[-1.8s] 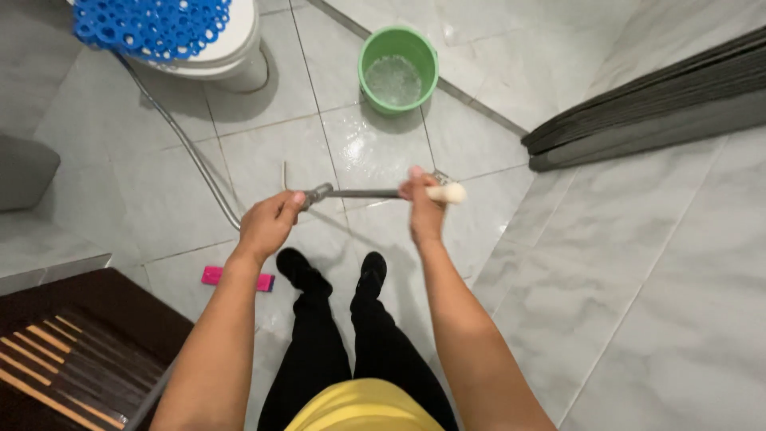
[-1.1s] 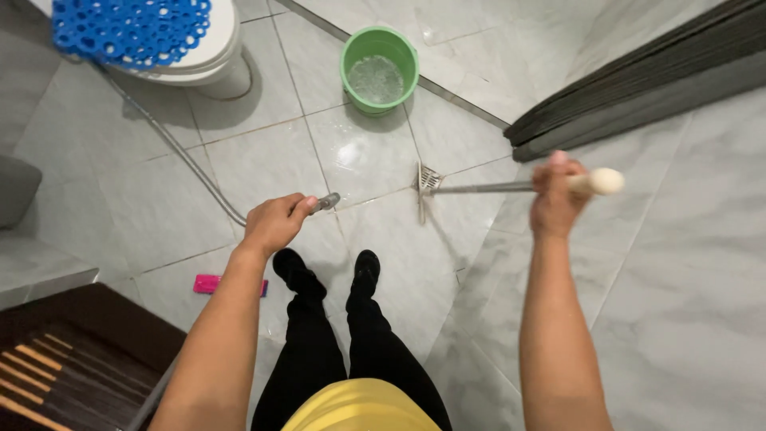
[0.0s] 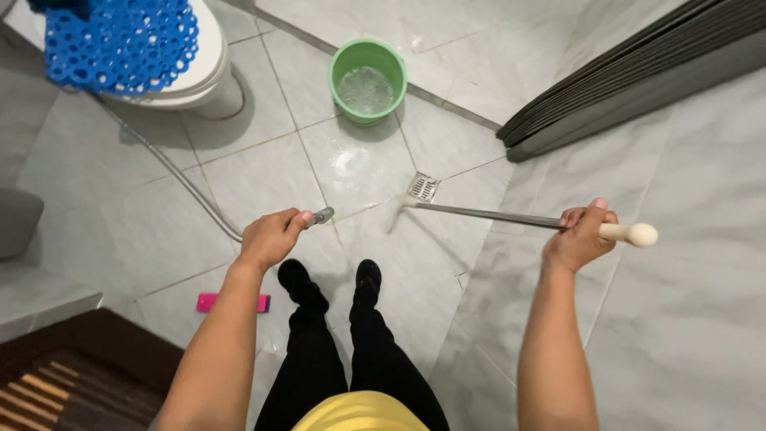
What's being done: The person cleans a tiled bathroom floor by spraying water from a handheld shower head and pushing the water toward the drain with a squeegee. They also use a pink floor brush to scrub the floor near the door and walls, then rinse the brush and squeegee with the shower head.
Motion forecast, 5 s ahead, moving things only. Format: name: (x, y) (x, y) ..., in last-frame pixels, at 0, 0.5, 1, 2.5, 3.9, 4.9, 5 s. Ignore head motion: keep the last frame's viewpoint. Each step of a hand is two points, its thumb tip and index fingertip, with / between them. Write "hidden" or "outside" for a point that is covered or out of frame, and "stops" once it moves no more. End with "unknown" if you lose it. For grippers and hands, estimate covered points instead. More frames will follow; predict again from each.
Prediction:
long-handled squeegee: (509, 218) (447, 181) (377, 213) (382, 181) (383, 224) (244, 301) (239, 313)
chrome handheld sprayer with hose: (318, 217) (323, 219) (308, 193) (295, 93) (278, 107) (218, 189) (214, 207)
left hand: (307, 213)/(305, 225) (310, 215)/(308, 229) (290, 194)/(290, 209) (277, 82)/(271, 104) (256, 95)/(260, 111) (206, 170)/(207, 179) (201, 188)/(204, 197)
right hand: (601, 201)/(596, 216) (493, 227)/(492, 230) (385, 260)/(381, 253) (350, 227)/(367, 213) (331, 230)/(358, 235) (168, 296)/(190, 312) (153, 313)/(179, 326)

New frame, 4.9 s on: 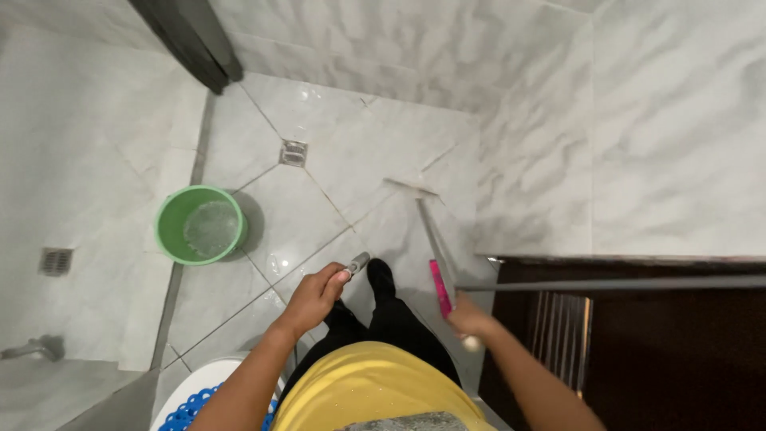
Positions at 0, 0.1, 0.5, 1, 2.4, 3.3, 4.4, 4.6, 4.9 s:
long-handled squeegee: (438, 257) (449, 252) (445, 263) (414, 247) (355, 240) (376, 196) (343, 175) (345, 157) (316, 148)
chrome handheld sprayer with hose: (356, 265) (371, 262) (385, 261) (352, 265) (282, 267) (293, 260) (257, 240) (238, 240) (214, 260)
left hand: (343, 276)/(350, 279) (360, 274)/(366, 276) (377, 271)/(378, 273) (343, 274)/(345, 283) (278, 279)/(283, 283) (290, 272)/(296, 276) (258, 253)/(268, 253) (234, 253)/(246, 251) (211, 277)/(227, 275)
right hand: (451, 314)/(459, 298) (468, 313)/(472, 296) (462, 330)/(463, 310) (453, 318)/(453, 293) (414, 290)/(413, 276) (410, 238)/(416, 238) (370, 224)/(365, 194) (375, 192)/(369, 175) (344, 192)/(343, 170)

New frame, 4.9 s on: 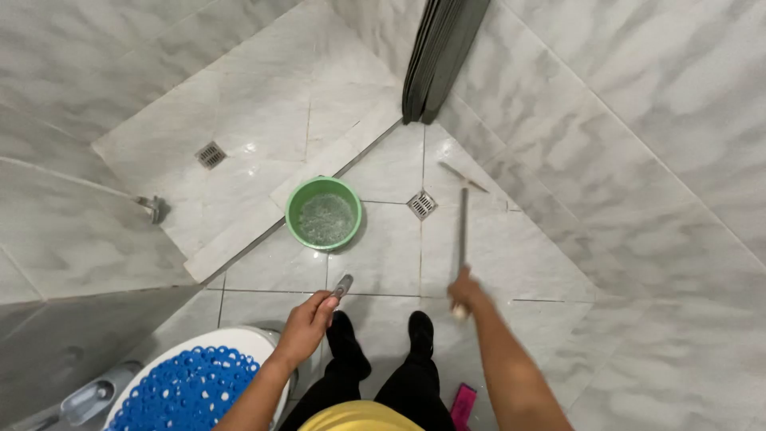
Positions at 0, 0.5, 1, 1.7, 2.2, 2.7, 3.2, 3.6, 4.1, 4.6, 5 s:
long-handled squeegee: (462, 239) (395, 274) (270, 260) (246, 268) (246, 219) (235, 233) (200, 205) (223, 202) (229, 199) (194, 202) (216, 265)
chrome handheld sprayer with hose: (341, 287) (309, 288) (286, 293) (275, 310) (290, 263) (276, 272) (262, 243) (292, 231) (297, 222) (261, 233) (250, 370)
green plastic bucket: (323, 214) (323, 214) (323, 214) (323, 214) (323, 214) (308, 207) (266, 175) (223, 142) (217, 143) stops
left hand: (332, 302)/(339, 305) (325, 307)/(321, 291) (302, 300)/(305, 281) (295, 311)/(289, 309) (303, 259)/(297, 258) (291, 261)/(285, 262) (272, 241)/(265, 235) (299, 230)/(293, 226) (303, 222)/(294, 219) (275, 229)/(263, 235) (279, 348)/(243, 365)
right hand: (459, 293)/(468, 272) (446, 329)/(435, 315) (316, 340)/(322, 315) (325, 198)/(335, 198) (354, 202)/(372, 208) (344, 217)/(349, 211) (313, 185)/(314, 178) (272, 153)/(269, 146) (264, 163)/(267, 168) (259, 231)/(260, 231) (237, 259)/(235, 260)

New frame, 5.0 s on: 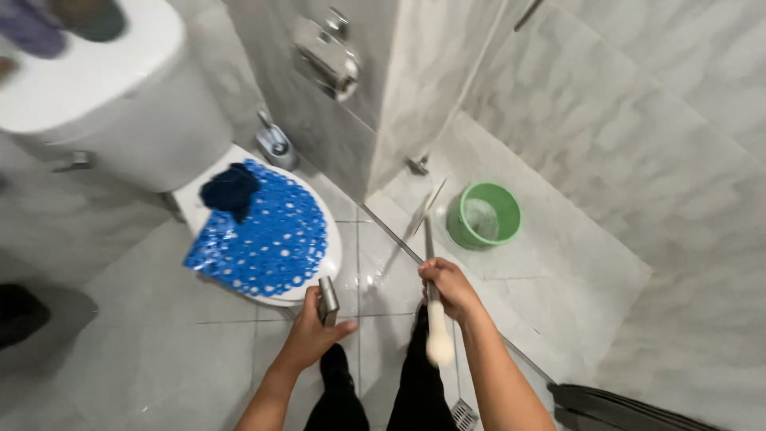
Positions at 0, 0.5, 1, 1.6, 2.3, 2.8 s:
long-handled squeegee: (431, 269) (357, 243) (318, 154) (293, 116) (257, 39) (257, 39)
chrome handheld sprayer with hose: (328, 300) (255, 279) (247, 180) (238, 159) (50, 196) outside
left hand: (350, 327)/(330, 291) (277, 294)/(261, 276) (272, 190)/(261, 182) (261, 166)/(243, 157) (101, 182)/(58, 189) outside
right hand: (425, 273)/(424, 272) (371, 233)/(364, 226) (310, 150)/(314, 146) (297, 106)/(292, 96) (205, 147)/(212, 141) (92, 193)/(90, 193)

